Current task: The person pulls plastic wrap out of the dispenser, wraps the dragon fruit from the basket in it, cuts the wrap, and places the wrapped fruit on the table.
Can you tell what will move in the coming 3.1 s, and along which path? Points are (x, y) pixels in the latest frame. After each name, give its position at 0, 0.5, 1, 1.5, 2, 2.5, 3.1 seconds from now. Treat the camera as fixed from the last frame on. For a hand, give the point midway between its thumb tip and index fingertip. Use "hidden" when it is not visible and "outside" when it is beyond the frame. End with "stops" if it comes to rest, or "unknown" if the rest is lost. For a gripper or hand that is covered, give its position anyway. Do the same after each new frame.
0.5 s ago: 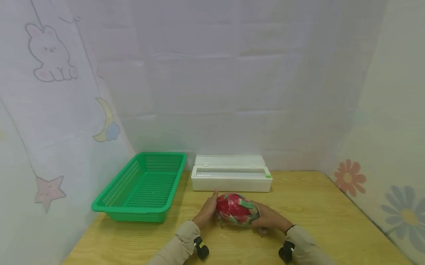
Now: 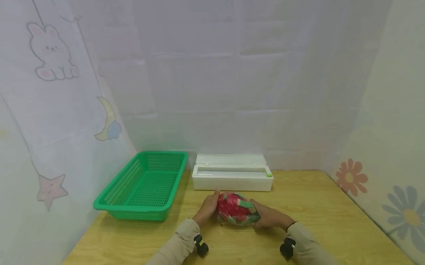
left hand: (225, 194) (221, 197) (221, 197) (216, 198) (217, 205) (216, 204) unknown
right hand: (253, 218) (257, 212) (261, 215) (261, 212) (242, 204) (239, 204) unknown

